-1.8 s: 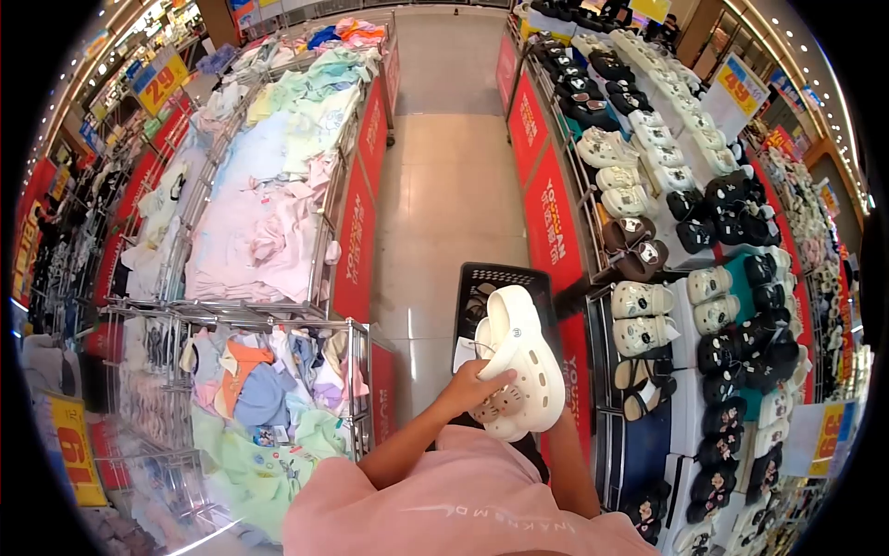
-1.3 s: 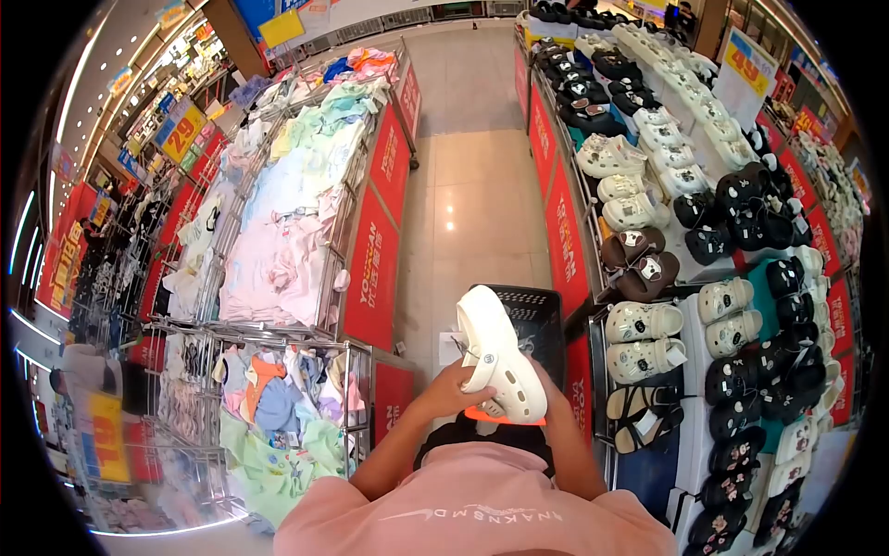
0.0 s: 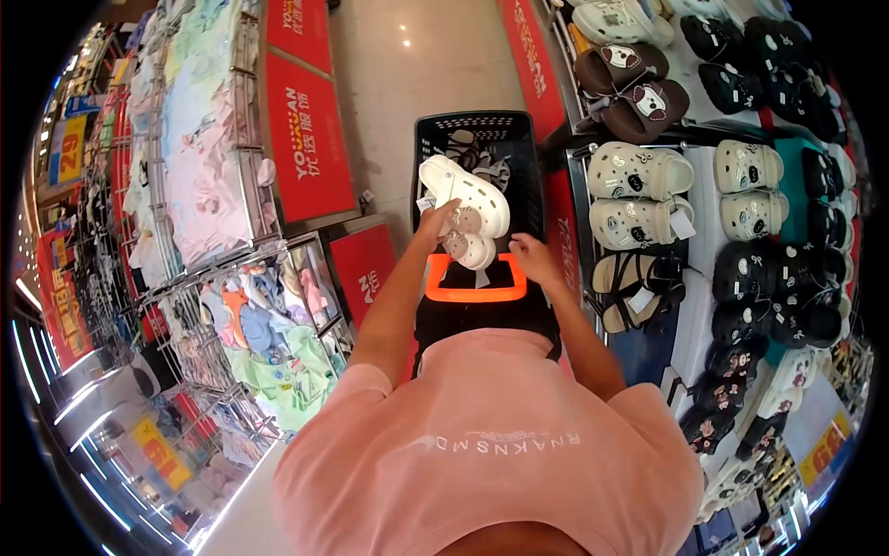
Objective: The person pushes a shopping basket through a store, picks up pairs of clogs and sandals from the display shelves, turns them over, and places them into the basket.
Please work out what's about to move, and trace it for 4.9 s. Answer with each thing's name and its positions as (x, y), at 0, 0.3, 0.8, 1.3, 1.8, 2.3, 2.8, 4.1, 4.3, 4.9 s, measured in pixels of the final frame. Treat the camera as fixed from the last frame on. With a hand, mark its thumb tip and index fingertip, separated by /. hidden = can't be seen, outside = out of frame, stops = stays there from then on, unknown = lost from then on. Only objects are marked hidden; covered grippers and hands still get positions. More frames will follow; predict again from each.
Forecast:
black shopping basket with orange handle: (478, 188) (477, 180) (469, 174) (448, 166) (437, 116) (432, 64) (405, 22) outside outside outside
pair of white clogs with bear charms: (464, 208) (462, 181) (421, 161) stops
left hand: (457, 201)/(457, 206) (473, 184)/(469, 189) (454, 212)/(457, 213) (458, 271)/(455, 260) (457, 206)/(452, 201) (450, 136)/(438, 135) (417, 87)/(408, 85) outside outside outside
right hand: (510, 244)/(513, 237) (481, 285)/(491, 289) (487, 271)/(497, 277) (489, 239)/(500, 242) (479, 169)/(490, 173) (455, 103)/(468, 108) (427, 60)/(439, 66) outside outside outside

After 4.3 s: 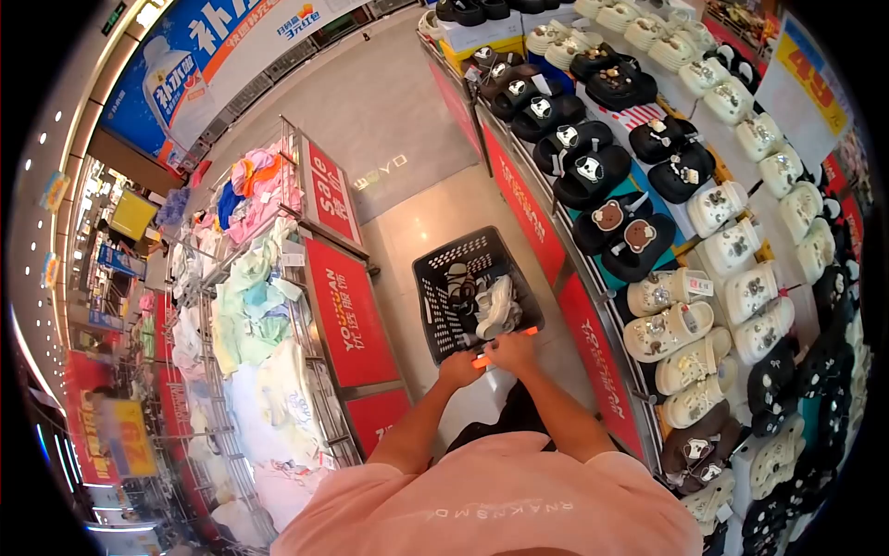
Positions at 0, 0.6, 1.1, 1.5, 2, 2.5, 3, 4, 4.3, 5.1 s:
black shopping basket with orange handle: (476, 296) (463, 263) (452, 236) (439, 213) (423, 193) (420, 181) (415, 176) (416, 158) stops
left hand: (483, 368)/(474, 365) (463, 316)/(457, 316) (441, 269)/(439, 268) (428, 230)/(423, 234) (420, 196)/(412, 204) (408, 179)/(402, 185) (403, 167)/(400, 169) (517, 61)/(521, 50) (587, 46)/(588, 35) (543, 28)/(543, 23)
right hand: (489, 345)/(500, 347) (466, 293)/(476, 297) (448, 249)/(459, 252) (436, 214)/(446, 218) (421, 173)/(429, 176) (408, 163)/(417, 169) (450, 148)/(454, 150) (566, 77)/(571, 76) (599, 61)/(606, 59) (564, 42)/(572, 42)

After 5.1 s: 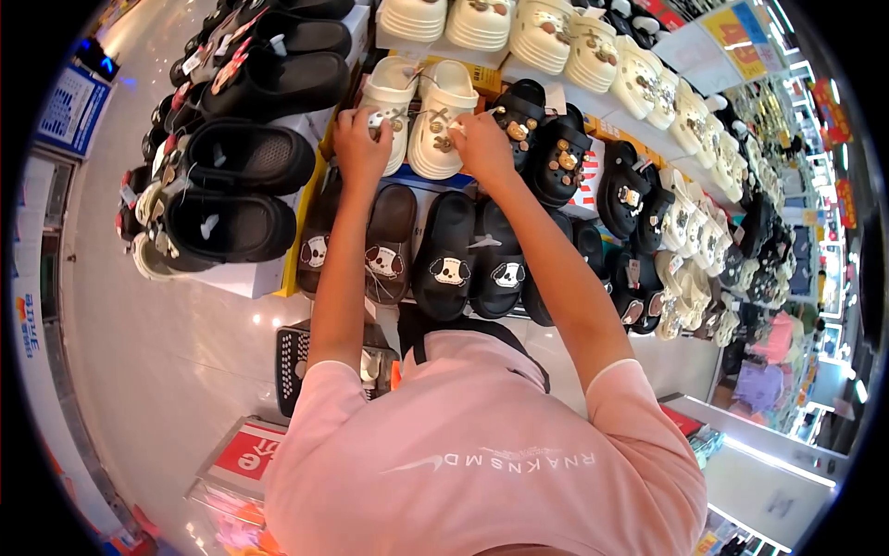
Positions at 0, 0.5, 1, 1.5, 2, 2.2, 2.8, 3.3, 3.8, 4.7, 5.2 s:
pair of cream platform clogs with metal charms: (415, 118) (415, 117) (414, 117) (411, 121) (411, 121) (411, 118) (414, 119) (414, 118) (413, 119) (461, 134) (532, 193)
left hand: (386, 122)/(376, 110) (383, 129)/(375, 111) (385, 146)/(371, 128) (381, 150)/(351, 131) (382, 150)/(355, 129) (383, 151)/(355, 131) (399, 135)/(366, 113) (389, 90)/(364, 97) (394, 94)/(360, 92) (448, 190)/(396, 134) (551, 251)/(512, 179)
right hand: (452, 134)/(460, 121) (456, 137)/(452, 127) (437, 147)/(454, 139) (415, 54)/(430, 55) (450, 69)/(463, 64) (451, 107)/(467, 103) (459, 106)/(466, 103) (467, 85)/(480, 86) (442, 86)/(466, 99) (525, 144)/(524, 122) (578, 189)/(558, 164)

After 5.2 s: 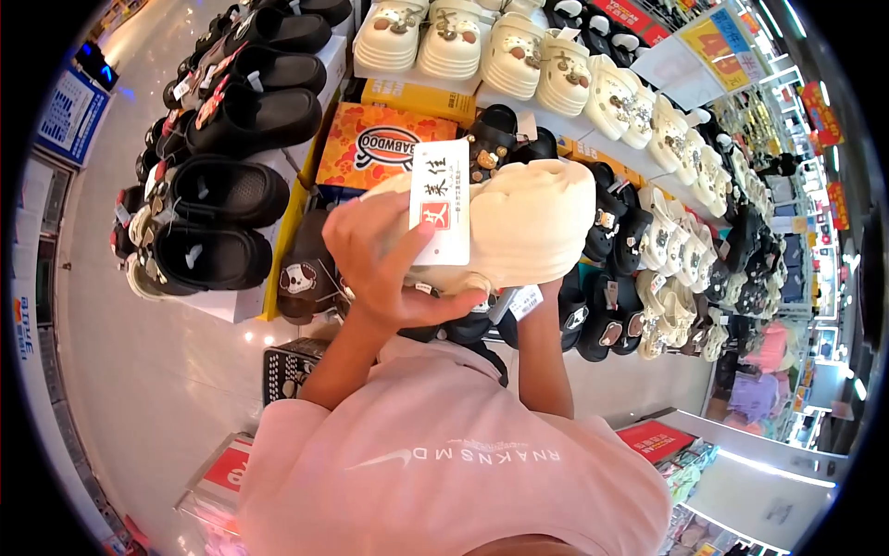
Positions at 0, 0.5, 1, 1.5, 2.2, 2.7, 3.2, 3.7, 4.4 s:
pair of cream platform clogs with metal charms: (489, 225) (422, 287) (464, 319) (499, 321) (506, 351) (387, 454) (349, 481) (332, 473) (334, 407)
left hand: (485, 289)/(436, 226) (398, 381)/(328, 339) (474, 423)/(364, 316) (512, 393)/(480, 324) (480, 441)/(471, 404) (362, 535)/(343, 527) (330, 552)/(316, 544) (309, 530)/(306, 520) (320, 441)/(309, 437)
right hand: (537, 219)/(519, 194) (474, 224)/(444, 203) (548, 261)/(499, 217) (593, 309)/(582, 262) (577, 348)/(576, 308) (407, 470)/(393, 444) (351, 500)/(338, 482) (321, 488)/(310, 470) (335, 404)/(336, 396)

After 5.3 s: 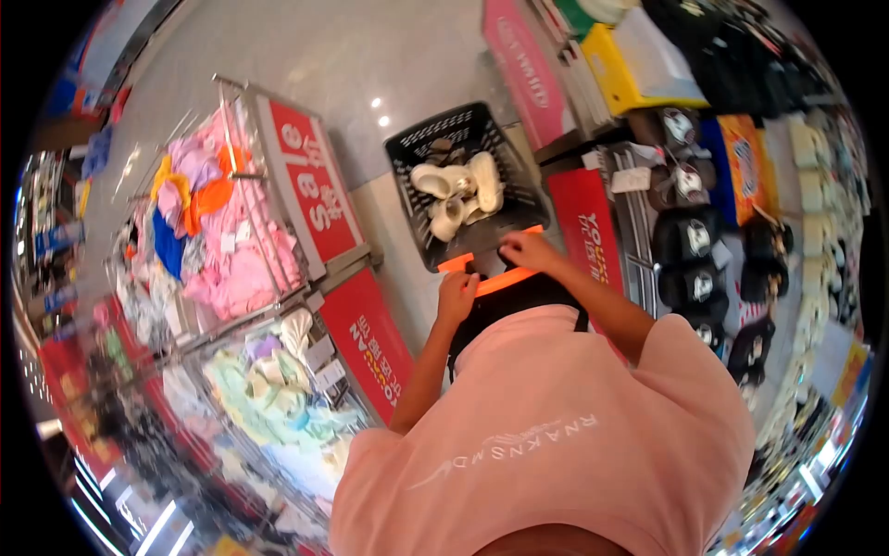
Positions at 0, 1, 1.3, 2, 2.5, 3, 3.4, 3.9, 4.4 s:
black shopping basket with orange handle: (463, 188) (470, 189) (470, 185) (448, 145) stops
left hand: (475, 277)/(472, 277) (476, 269)/(471, 274) (501, 268)/(485, 274) (476, 210)/(467, 215) (697, 156)/(712, 137) (686, 142)/(699, 135) (640, 155)/(630, 132) (645, 155)/(635, 140) (648, 156)/(642, 156)
right hand: (504, 250)/(503, 244) (505, 267)/(510, 269) (517, 296)/(512, 277) (698, 188)/(711, 179) (691, 195)/(706, 177) (695, 192)/(705, 177) (681, 184)/(688, 183) (629, 182)/(624, 187) (638, 179)/(631, 174)

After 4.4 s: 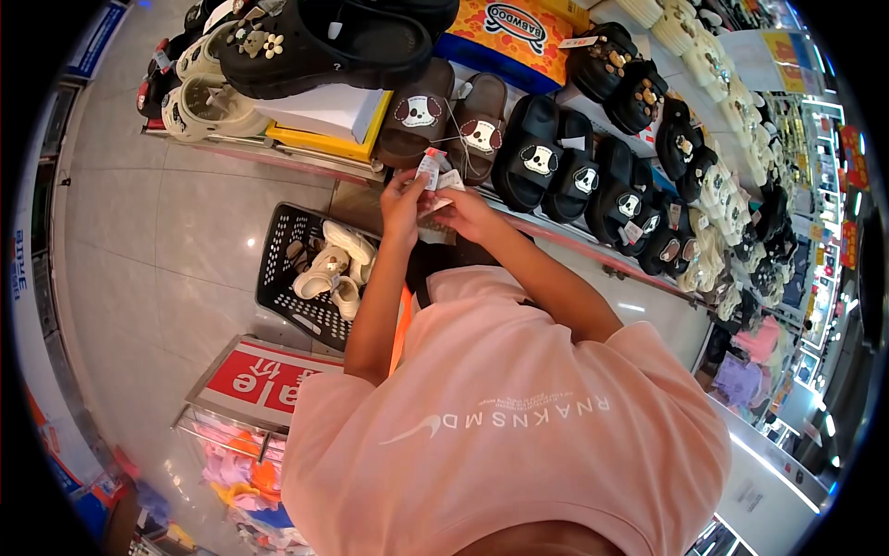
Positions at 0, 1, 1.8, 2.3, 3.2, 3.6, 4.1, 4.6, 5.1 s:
pair of brown slides with dog faces: (446, 122) (448, 122) (462, 103) (588, 171) (503, 279) (417, 385) (344, 370) (314, 287) (329, 275)
left hand: (425, 174)/(422, 173) (392, 163)/(385, 162) (447, 167)/(411, 145) (495, 159)/(475, 129) (483, 335)/(476, 298) (409, 434)/(405, 399) (350, 413)/(337, 393) (376, 365)/(380, 364) (366, 363)/(365, 361)
right hand: (441, 191)/(433, 189) (474, 135)/(487, 105) (470, 133)/(483, 106) (633, 156)/(598, 133) (521, 232)/(489, 250) (408, 379)/(398, 374) (321, 364)/(323, 367) (294, 284)/(308, 272) (328, 277)/(334, 267)

